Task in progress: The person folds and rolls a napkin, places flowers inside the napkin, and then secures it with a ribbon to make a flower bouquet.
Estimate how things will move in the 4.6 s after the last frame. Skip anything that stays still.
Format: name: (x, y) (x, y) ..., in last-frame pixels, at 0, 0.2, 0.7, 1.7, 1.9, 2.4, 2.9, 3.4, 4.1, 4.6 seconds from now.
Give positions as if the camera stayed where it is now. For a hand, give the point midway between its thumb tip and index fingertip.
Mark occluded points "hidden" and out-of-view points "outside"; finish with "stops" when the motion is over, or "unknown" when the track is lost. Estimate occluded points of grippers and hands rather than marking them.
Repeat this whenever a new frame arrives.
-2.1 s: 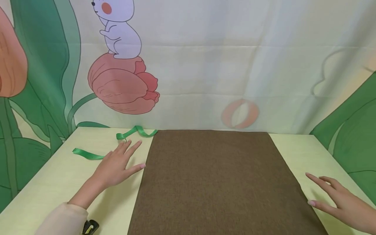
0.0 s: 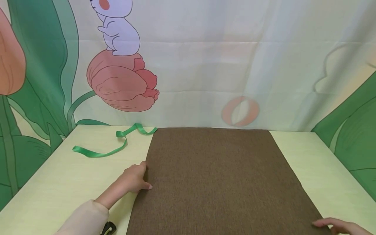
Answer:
brown cloth napkin: (219, 181) (219, 181) (219, 182) (218, 181) (217, 180) (214, 180) (209, 180) (202, 180) (198, 179) (197, 175)
right hand: (310, 222) (309, 223) (313, 228) (298, 207) (289, 198) (267, 181) (243, 168) (221, 154) (208, 145) (202, 143)

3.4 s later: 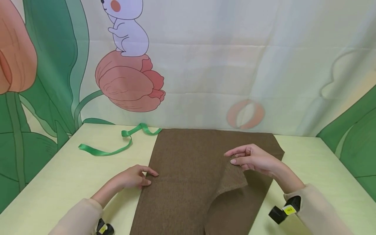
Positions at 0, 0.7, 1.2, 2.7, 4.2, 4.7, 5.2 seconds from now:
brown cloth napkin: (206, 181) (202, 180) (201, 177) (198, 174) (200, 173) stops
left hand: (157, 175) (157, 175) (157, 176) (157, 176) (157, 177) (153, 189) (153, 191)
right hand: (225, 156) (212, 146) (207, 144) (197, 146) (209, 147) (231, 146) (236, 150)

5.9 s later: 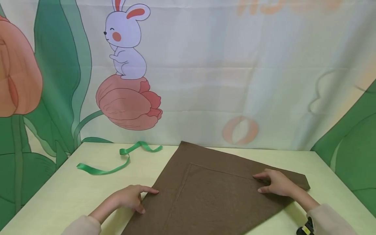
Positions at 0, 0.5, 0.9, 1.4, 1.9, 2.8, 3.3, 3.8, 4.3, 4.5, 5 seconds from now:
brown cloth napkin: (209, 193) (210, 195) (210, 197) stops
left hand: (154, 196) (155, 189) (155, 184) (157, 183) (157, 186) (153, 216) (154, 218) (154, 214) (156, 203) (157, 197) (160, 184)
right hand: (250, 178) (256, 187) (261, 198) (268, 211) (262, 203) (238, 185) (230, 184) (232, 179) (230, 171) (230, 168) (229, 159)

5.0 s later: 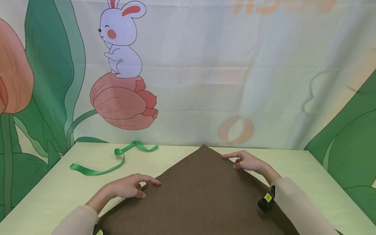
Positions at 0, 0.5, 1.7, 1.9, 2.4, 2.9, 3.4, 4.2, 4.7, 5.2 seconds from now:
left hand: (156, 185) (156, 177) (157, 177) (152, 181) (138, 192) (124, 200) (113, 208) (102, 211) (95, 211) (99, 209)
right hand: (225, 159) (222, 153) (225, 157) (229, 160) (245, 173) (275, 192) (294, 204) (299, 211) (294, 212) (262, 188)

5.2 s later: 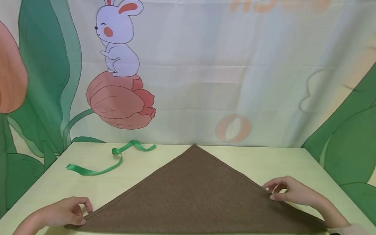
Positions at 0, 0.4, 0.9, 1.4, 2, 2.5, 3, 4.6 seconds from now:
left hand: (97, 209) (97, 208) (97, 209) (96, 209) (96, 209) (97, 208) (93, 209) (84, 213)
right hand: (260, 186) (212, 170) (183, 166) (185, 157) (181, 159) (186, 156) (217, 155) (153, 205)

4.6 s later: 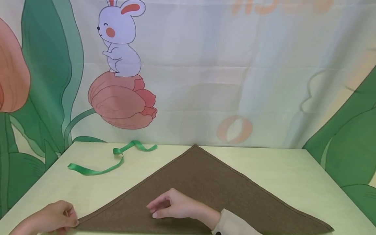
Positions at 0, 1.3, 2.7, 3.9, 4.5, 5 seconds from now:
left hand: (85, 213) (106, 212) (102, 213) (125, 211) (121, 213) (122, 213)
right hand: (154, 205) (114, 210) (110, 217) (131, 208) (128, 212) (128, 214)

